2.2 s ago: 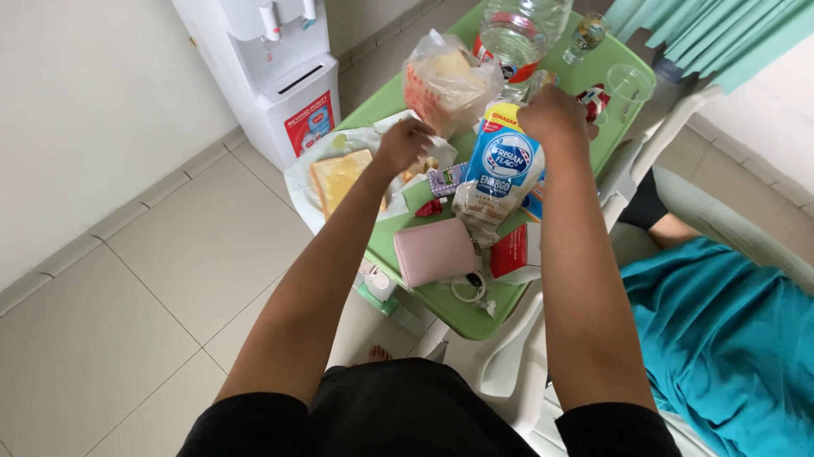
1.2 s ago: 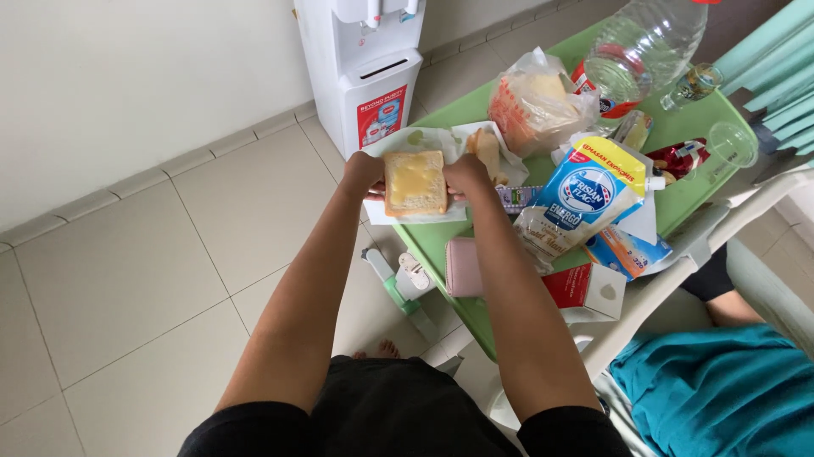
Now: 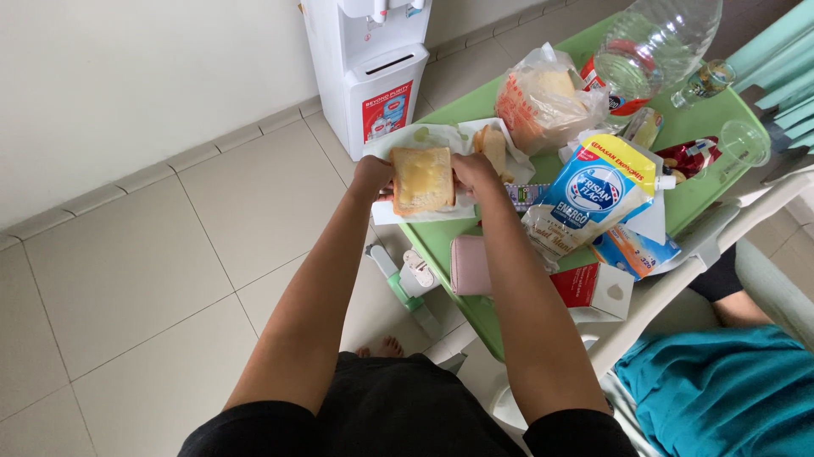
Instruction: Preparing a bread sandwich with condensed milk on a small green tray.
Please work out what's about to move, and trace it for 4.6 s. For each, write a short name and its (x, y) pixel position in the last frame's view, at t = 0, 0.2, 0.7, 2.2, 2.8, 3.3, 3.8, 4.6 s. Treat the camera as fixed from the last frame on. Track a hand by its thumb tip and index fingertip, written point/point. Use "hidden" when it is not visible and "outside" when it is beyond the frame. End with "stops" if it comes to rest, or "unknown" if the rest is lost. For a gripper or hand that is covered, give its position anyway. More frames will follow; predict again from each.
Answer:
slice of white bread: (422, 179) (421, 179) (414, 177) (410, 179) (410, 178) (412, 145) (413, 141) (425, 155)
left hand: (397, 172)/(396, 167) (396, 172)/(395, 166) (394, 172)/(393, 168) (411, 165)/(389, 159) (405, 167)/(398, 170) (400, 143)/(385, 142) (407, 131)/(408, 134) (421, 136)/(421, 141)
right hand: (448, 159)/(449, 175) (443, 153)/(446, 172) (429, 161)/(437, 165) (410, 181)/(415, 178) (420, 178)/(420, 174) (423, 159)/(427, 178) (424, 157)/(432, 168) (432, 149)/(435, 151)

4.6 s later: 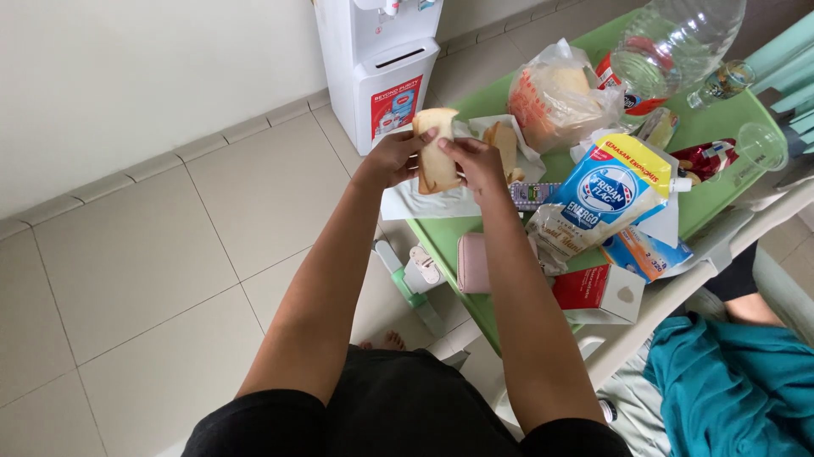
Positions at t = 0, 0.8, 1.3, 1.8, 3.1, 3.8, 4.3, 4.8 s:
slice of white bread: (436, 150) (447, 151) (536, 130) (534, 137) (524, 148) (537, 185) stops
clear plastic bread bag: (561, 98) (561, 98) (561, 98) (561, 98) (561, 98) (551, 90) (556, 97) (543, 111)
left hand: (432, 130)/(431, 136) (439, 129)/(442, 134) (505, 126)/(501, 134) (500, 141)/(493, 150) (493, 150)/(477, 154) (505, 112)/(502, 92) (535, 92)/(515, 72) (521, 85)/(515, 80)
right hand: (442, 143)/(445, 146) (448, 144)/(450, 146) (525, 133)/(539, 121) (528, 137)/(521, 145) (498, 174)/(516, 148) (561, 91)/(560, 88) (531, 100)/(536, 106) (542, 112)/(548, 108)

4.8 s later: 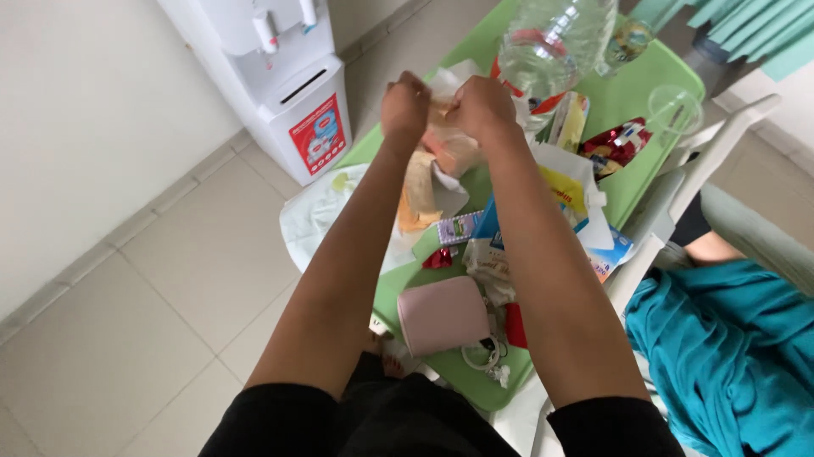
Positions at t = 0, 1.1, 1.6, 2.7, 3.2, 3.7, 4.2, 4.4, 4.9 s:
blue and white condensed milk pouch: (560, 206) (560, 206) (560, 206) (560, 206) (529, 238) (431, 221) (258, 245) (258, 246) (272, 250)
slice of white bread: hidden (359, 242) (354, 288) (339, 330) stops
small white pouch cap: (606, 194) (606, 194) (606, 194) (606, 194) (530, 198) (409, 204) (275, 211) (265, 225) (292, 232)
clear plastic bread bag: (452, 122) (467, 180) stops
left hand: (426, 89)/(418, 85) (340, 183)/(347, 179) (336, 219)/(311, 217) (425, 163)/(418, 143) (521, 195)/(502, 183) (395, 172)/(418, 149) (217, 216)/(238, 203) (218, 217)/(238, 209) (235, 219)/(255, 212)
right hand: (453, 118)/(458, 111) (399, 178)/(399, 177) (391, 226)/(403, 225) (449, 152)/(471, 126) (563, 190)/(571, 176) unknown

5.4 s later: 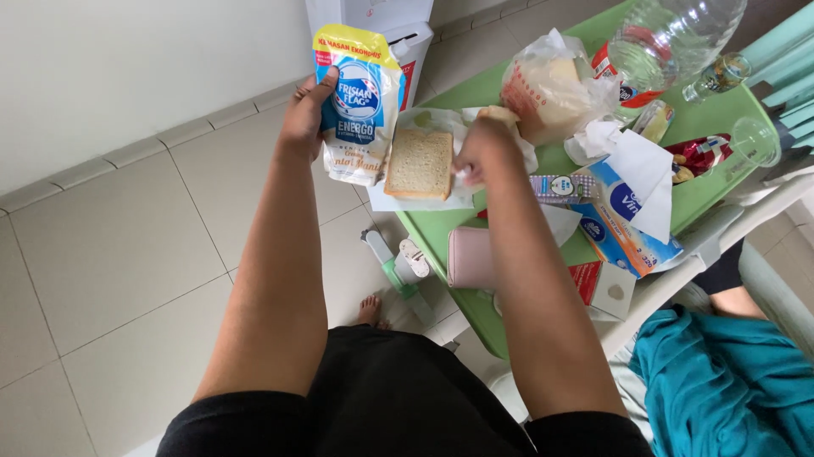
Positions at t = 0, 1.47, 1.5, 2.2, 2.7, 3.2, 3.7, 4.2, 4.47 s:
blue and white condensed milk pouch: (355, 105) (367, 93) (368, 94) (391, 100) (393, 100) (398, 98) (401, 98) (405, 101) (393, 106)
left hand: (333, 69)/(346, 73) (377, 91)/(361, 76) (376, 98)/(363, 83) (380, 121)/(371, 98) (381, 119)/(372, 102) (386, 118)/(376, 98) (388, 119)/(379, 98) (391, 119)/(383, 97) (382, 124)/(374, 102)
right hand: (458, 169)/(466, 166) (346, 142)/(338, 137) (347, 143)/(339, 138) (365, 148)/(358, 143) (365, 147)/(358, 143) (367, 146)/(359, 143) (369, 149)/(359, 144) (370, 148)/(363, 146) (361, 153)/(355, 149)

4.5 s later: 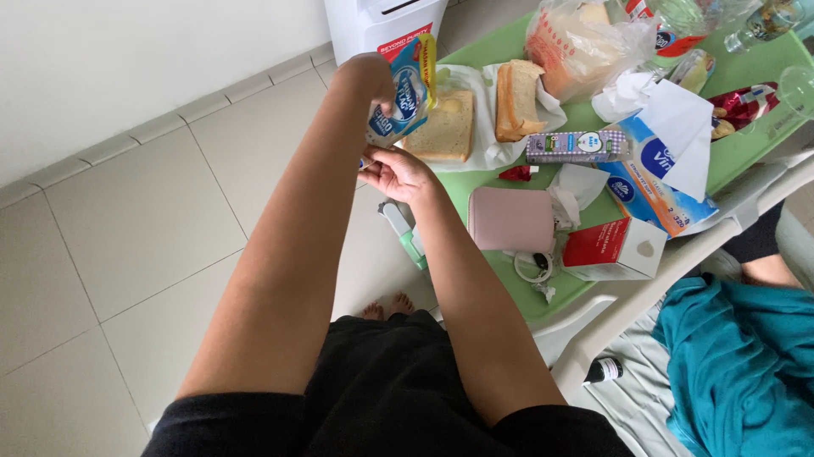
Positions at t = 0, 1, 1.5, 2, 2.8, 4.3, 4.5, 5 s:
blue and white condensed milk pouch: (402, 98) (410, 114) (397, 103) (407, 99) (404, 95) (410, 90) (412, 92) (418, 89)
small white pouch cap: hidden hidden hidden hidden (502, 150) (492, 43) (490, 48) (491, 59)
left hand: (390, 116)/(382, 92) (391, 137)/(384, 117) (385, 123)/(375, 105) (392, 120)/(384, 98) (403, 115)/(400, 95) (406, 108)/(414, 88) (408, 109)/(416, 88) (412, 111)/(421, 89)
right hand: (369, 148)/(362, 144) (374, 166)/(367, 163) (368, 155)/(359, 154) (376, 147)/(368, 143) (495, 150)/(499, 147) (503, 45)/(507, 26) (499, 49)/(501, 34) (491, 45)/(498, 78)

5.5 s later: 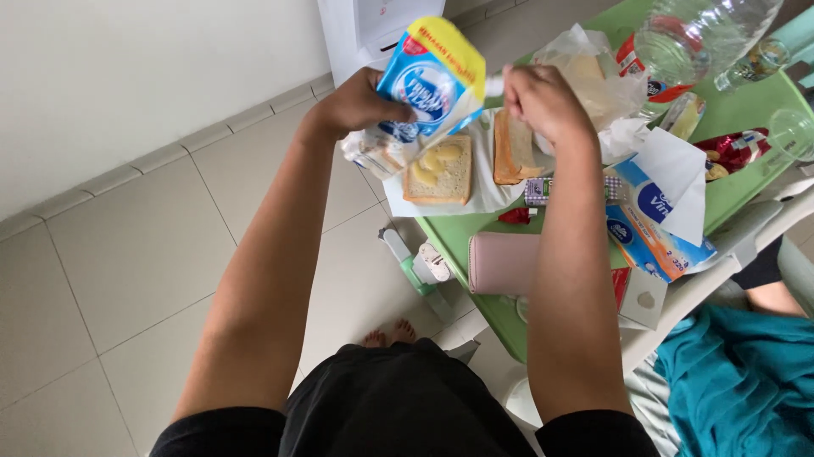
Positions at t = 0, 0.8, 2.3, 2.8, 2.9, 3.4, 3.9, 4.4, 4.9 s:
blue and white condensed milk pouch: (417, 99) (566, 165) (598, 214) stops
slice of white bread: (438, 170) (438, 170) (438, 170) (433, 207) (430, 206) (430, 203) (426, 198) (438, 192) (421, 185)
small white pouch cap: (497, 85) (649, 142) (683, 202) stops
left hand: (413, 121)/(415, 102) (549, 183)/(553, 172) (382, 164)/(380, 168) (397, 156)/(390, 170) (397, 155)/(389, 170) (397, 155)/(394, 158) (393, 158)/(403, 154) (396, 138)/(404, 138) (404, 120)/(409, 111)
right hand: (496, 74)/(509, 102) (603, 127)/(615, 130) (472, 175)/(469, 179) (459, 173)/(466, 187) (459, 169)/(466, 187) (454, 172)/(455, 178) (466, 155)/(463, 168) (481, 144)/(471, 138) (445, 134)/(446, 116)

